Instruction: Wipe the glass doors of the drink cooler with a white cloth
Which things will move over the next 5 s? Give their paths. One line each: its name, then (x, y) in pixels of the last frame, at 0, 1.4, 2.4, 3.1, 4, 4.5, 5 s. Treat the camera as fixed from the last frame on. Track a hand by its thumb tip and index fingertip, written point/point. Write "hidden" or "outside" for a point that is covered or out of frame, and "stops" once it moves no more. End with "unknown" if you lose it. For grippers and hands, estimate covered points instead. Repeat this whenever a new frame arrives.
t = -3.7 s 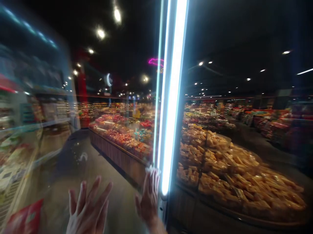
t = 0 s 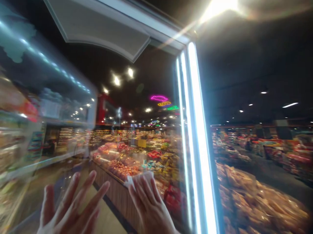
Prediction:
white cloth: (140, 181) outside (61, 100) (127, 102) (19, 152) outside outside
right hand: (125, 203)/(134, 162) outside (147, 164)/(142, 144) (168, 155)/(181, 135) unknown

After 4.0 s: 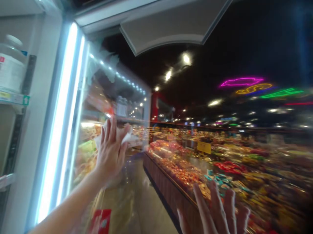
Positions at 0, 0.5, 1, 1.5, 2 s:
white cloth: (115, 138) (86, 181) (87, 211) (131, 226) (174, 152)
left hand: (122, 151)/(127, 133) (94, 179)/(96, 163) (96, 210)/(94, 193) (146, 232)/(153, 211) (187, 179)/(204, 161)

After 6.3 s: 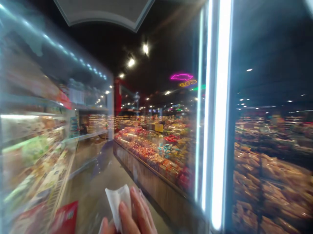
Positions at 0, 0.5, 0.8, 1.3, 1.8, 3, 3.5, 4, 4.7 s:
white cloth: (120, 203) (158, 130) (131, 118) (88, 116) (79, 51) (134, 83) (156, 101) (150, 115) (124, 149)
right hand: (122, 217)/(121, 202) (157, 145)/(155, 121) (133, 148)/(126, 121) (93, 129)/(80, 98) (66, 89)/(70, 61) (130, 101)/(132, 66) (147, 125)/(152, 91) (131, 149)/(139, 117) (112, 178)/(119, 157)

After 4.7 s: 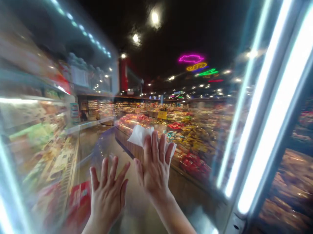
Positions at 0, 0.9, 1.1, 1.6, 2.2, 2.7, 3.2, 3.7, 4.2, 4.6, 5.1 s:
white cloth: (150, 140) (109, 179) (102, 178) (173, 164) (211, 195) (215, 165) (173, 137) (126, 163) (75, 218) (112, 228) (201, 217)
left hand: (126, 180)/(128, 166) (81, 195)/(75, 180) (78, 198)/(71, 183) (115, 203)/(113, 188) (161, 198)/(167, 184) (156, 195)/(166, 182) (130, 185)/(132, 171) (86, 193)/(84, 179) (63, 224)/(59, 211) (74, 227)/(69, 213) (138, 230)/(152, 218)
right hand: (137, 170)/(148, 149) (98, 200)/(103, 179) (92, 200)/(95, 177) (151, 192)/(167, 176) (198, 194)/(218, 180) (197, 182)/(217, 165) (155, 178)/(163, 146) (113, 204)/(116, 170) (68, 233)/(64, 206) outside/(107, 218) (177, 224)/(199, 222)

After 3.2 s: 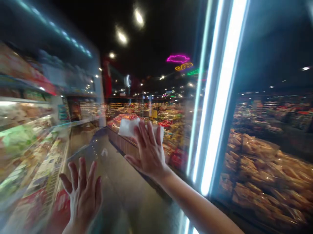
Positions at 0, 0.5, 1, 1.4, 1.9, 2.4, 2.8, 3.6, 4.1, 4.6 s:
white cloth: (140, 131) (96, 158) (42, 215) (82, 222) (171, 204) (176, 199) (142, 177) (90, 137) (58, 90) outside
left hand: (100, 179)/(96, 165) (55, 191)/(48, 176) (34, 225)/(26, 211) (46, 226)/(36, 212) (109, 222)/(123, 208) (113, 223)/(131, 210) (100, 206)/(110, 192) (63, 166)/(66, 150) (42, 147)/(40, 126) (50, 142)/(43, 119)
right hand: (121, 170)/(129, 140) (79, 198)/(83, 165) (33, 232)/(29, 205) (82, 229)/(76, 213) (150, 213)/(168, 209) (158, 207)/(176, 202) (139, 192)/(142, 173) (100, 160)/(84, 125) (66, 123)/(44, 79) (63, 51)/(70, 6)

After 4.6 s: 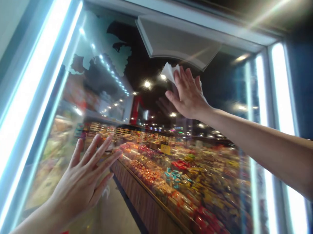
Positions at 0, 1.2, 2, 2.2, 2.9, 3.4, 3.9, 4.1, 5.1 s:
white cloth: (180, 79) (221, 179) outside (141, 204) (152, 201) (244, 210) outside (210, 194) outside
left hand: (115, 175)/(123, 152) outside/(162, 216) outside/(108, 220) outside/(87, 217) outside/(74, 219) outside/(153, 224) outside/(180, 226) outside/(180, 227) outside/(106, 222)
right hand: (158, 106)/(164, 81) (190, 224)/(208, 190) outside/(143, 228) outside/(120, 215) outside/(138, 205) outside/(231, 217) outside/(215, 221) (194, 232)/(213, 205) outside/(131, 221)

